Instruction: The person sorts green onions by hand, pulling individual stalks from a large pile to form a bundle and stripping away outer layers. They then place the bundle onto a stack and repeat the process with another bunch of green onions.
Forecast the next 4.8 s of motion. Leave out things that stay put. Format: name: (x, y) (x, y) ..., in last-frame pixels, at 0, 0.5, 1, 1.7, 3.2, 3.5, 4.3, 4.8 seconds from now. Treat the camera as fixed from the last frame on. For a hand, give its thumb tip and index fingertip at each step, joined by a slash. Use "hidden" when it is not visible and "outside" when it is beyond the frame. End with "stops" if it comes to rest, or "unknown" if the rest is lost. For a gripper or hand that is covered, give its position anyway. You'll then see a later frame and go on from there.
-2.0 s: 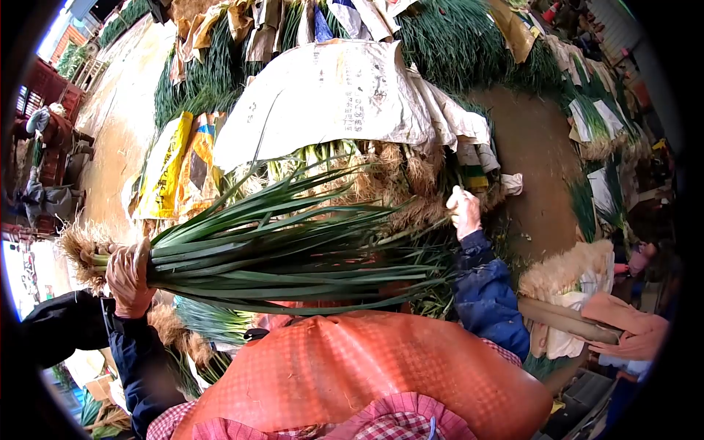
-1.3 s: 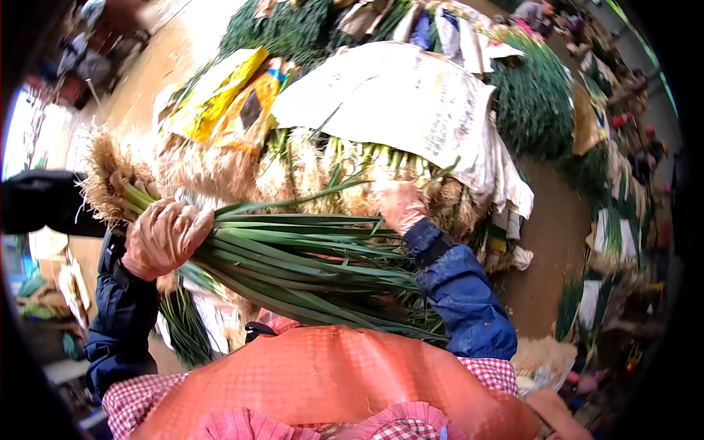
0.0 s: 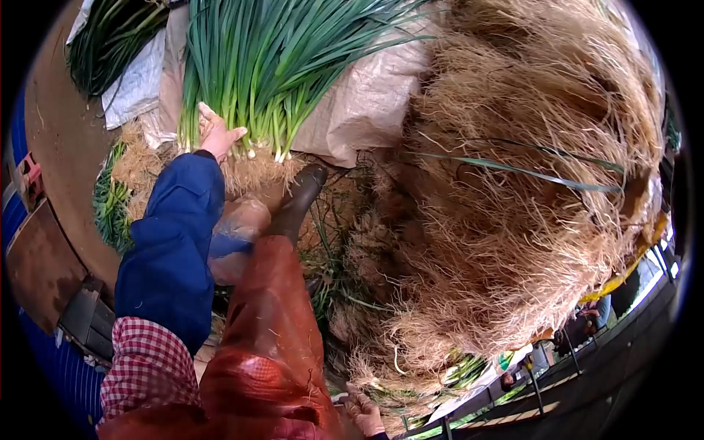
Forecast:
thick bunch of green onions: (211, 77) (196, 82) (196, 82) hidden hidden hidden hidden hidden
white printed woven sack: (484, 385) (484, 385) (484, 385) (477, 398) (546, 314) stops
left hand: (238, 131)/(199, 105) (194, 176)/(175, 156) (282, 350)/(286, 333) outside outside outside outside outside
right hand: (350, 398)/(349, 387) (341, 329)/(336, 319) (383, 420)/(383, 412) outside outside outside outside outside

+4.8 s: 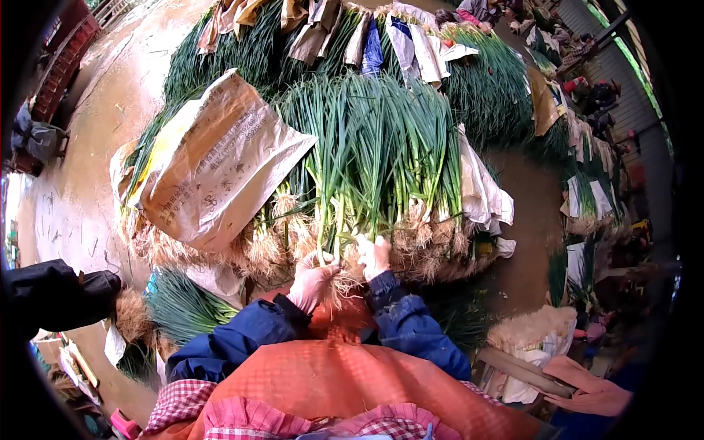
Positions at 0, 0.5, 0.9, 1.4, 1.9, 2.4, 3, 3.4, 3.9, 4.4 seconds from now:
small bunch of peeled green onions: (328, 207) (319, 190) (334, 200) (341, 190) (356, 189) (319, 205) (307, 210) (292, 203) (288, 191) (294, 196)
left hand: (336, 266)/(334, 259) (324, 254)/(332, 247) (368, 259)/(368, 250) (341, 249)/(346, 252) (365, 258)/(367, 255) (336, 263)/(342, 265) (325, 266)/(328, 265) (318, 261)/(325, 254) (312, 251)/(321, 251) (339, 264)/(336, 264)
right hand: (360, 231)/(363, 231) (403, 240)/(404, 244) (391, 240)/(384, 241) (422, 262)/(420, 264) (456, 263)/(473, 252) (378, 237)/(368, 243) (335, 244)/(334, 247) (344, 259)/(344, 264) (418, 215)/(427, 206) (344, 262)/(344, 263)

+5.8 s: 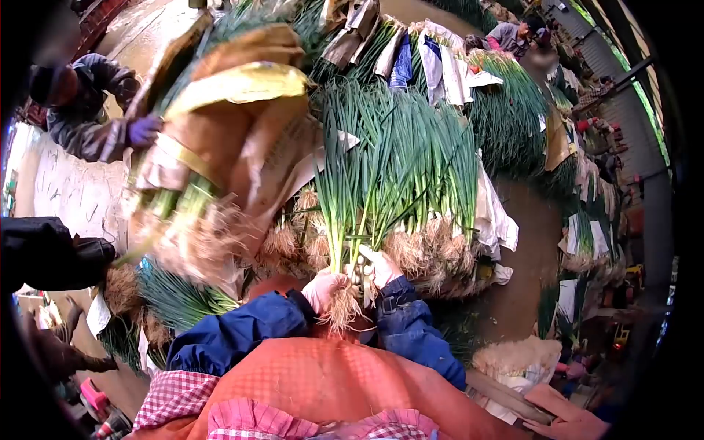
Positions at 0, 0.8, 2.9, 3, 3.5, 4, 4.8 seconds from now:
small bunch of peeled green onions: (341, 214) (341, 208) (276, 323) (239, 306) (129, 252) (103, 159) (151, 126)
large armload of green onions: (198, 176) (198, 176) (198, 176) (198, 176) (198, 176) (196, 173) (204, 137)
pale pink wrapping sack: hidden (188, 131) (188, 131) (188, 131) (188, 131) (188, 126) (202, 120)
left hand: (351, 279)/(355, 271) (347, 271)/(348, 266) (257, 381)/(258, 383) (243, 380)/(248, 378) (144, 290)/(153, 275) (123, 192)/(125, 191) (161, 148)/(159, 147)
right hand: (363, 251)/(355, 254) (395, 268)/(395, 270) (333, 253)/(306, 240) (280, 283)/(255, 261) (326, 308)/(331, 290) (283, 243)/(298, 234) (281, 217)/(280, 216)

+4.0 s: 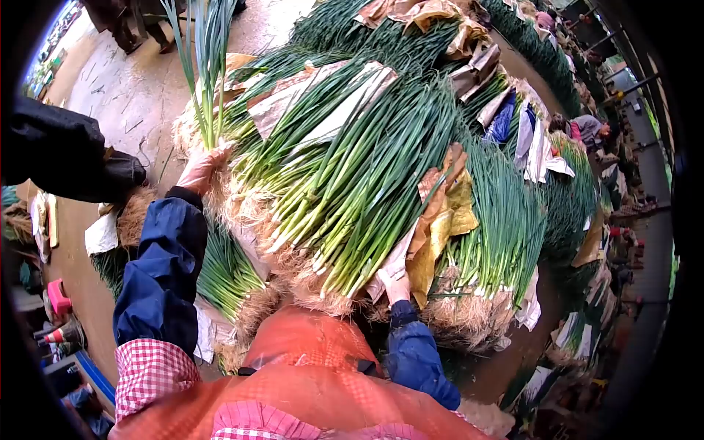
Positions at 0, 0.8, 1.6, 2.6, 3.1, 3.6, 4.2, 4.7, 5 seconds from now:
small bunch of peeled green onions: (209, 93) (265, 75) (293, 47) (284, 74) (295, 66) (292, 63) (297, 65) (461, 179) (492, 271)
large armload of green onions: (352, 181) (354, 156) (343, 114) (348, 165) (349, 158) (339, 136) stops
pale pink wrapping sack: (319, 101) (330, 100) (349, 75) (311, 105) (318, 95) (316, 101) stops
yellow and brown woven sack: (442, 220) (442, 220) (442, 220) (442, 220) (442, 220) (412, 151) (399, 155) (424, 181) (424, 181)
left hand: (223, 149)/(226, 148) (270, 107)/(267, 105) (289, 87)/(286, 82) (279, 107)/(278, 107) (280, 100)/(278, 99) (275, 103)/(274, 103) (272, 102)/(273, 96) (450, 230)/(454, 221) (485, 320)/(484, 315)
right hand: (386, 274)/(400, 268) (406, 255)/(404, 253) (327, 146)/(340, 133) (341, 250)/(352, 261) (332, 215)/(355, 227) (365, 172)/(376, 173) (327, 179)/(339, 157) (494, 292)/(498, 289) (504, 297)/(502, 297)

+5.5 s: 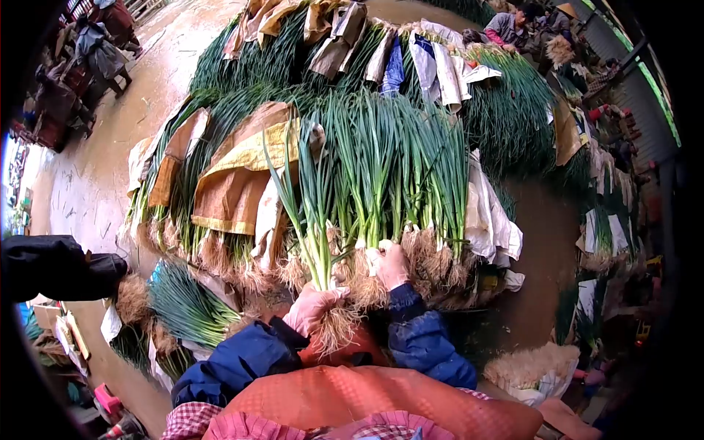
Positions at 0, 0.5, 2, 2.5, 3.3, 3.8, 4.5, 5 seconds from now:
small bunch of peeled green onions: (311, 231) (314, 237) (314, 236) (317, 237) (317, 239) (314, 238) (297, 226) (301, 233)
left hand: (345, 291)/(345, 281) (331, 293)/(333, 282) (330, 298)/(335, 292) (331, 291)/(337, 287) (336, 290)/(340, 287) (326, 286)/(336, 285) (314, 285)/(316, 274) (321, 287)/(324, 280)
right hand: (370, 249)/(369, 252) (357, 260)/(353, 260) (348, 258)/(349, 258) (364, 236)/(368, 239) (345, 250)/(338, 251) (356, 272)/(345, 276) (344, 241)/(348, 244) (338, 264)/(333, 266)

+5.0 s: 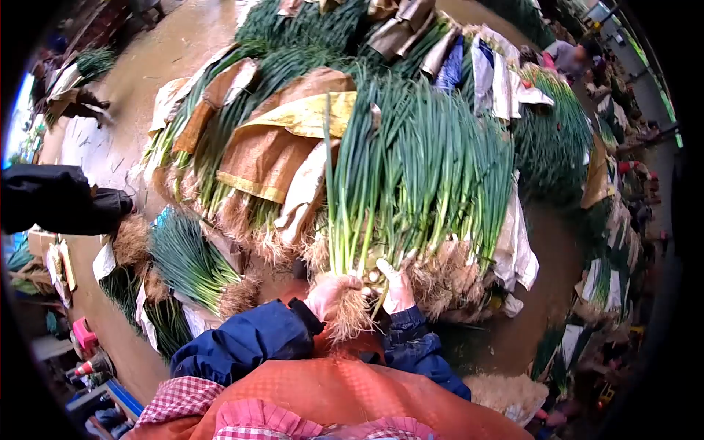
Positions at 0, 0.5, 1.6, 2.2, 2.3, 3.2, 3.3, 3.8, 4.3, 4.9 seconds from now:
small bunch of peeled green onions: (349, 220) (345, 212) (356, 225) (356, 232) (360, 231) (359, 236) (357, 232) (360, 243) stops
left hand: (358, 283)/(362, 275) (343, 284)/(356, 277) (367, 284)/(374, 276) (358, 299)/(362, 289) (362, 305)/(367, 294) (339, 306)/(352, 293) (339, 308)/(351, 293) (347, 304)/(359, 301) (347, 304)/(360, 299) (355, 311)/(360, 307)
right hand: (382, 262)/(375, 262) (384, 282)/(380, 283) (410, 269)/(405, 265) (420, 292)/(412, 289) (402, 267)/(397, 267) (387, 261)/(385, 262) (392, 258)/(392, 258) (377, 270)/(379, 261) (392, 289)/(384, 284) (383, 255)/(377, 258)

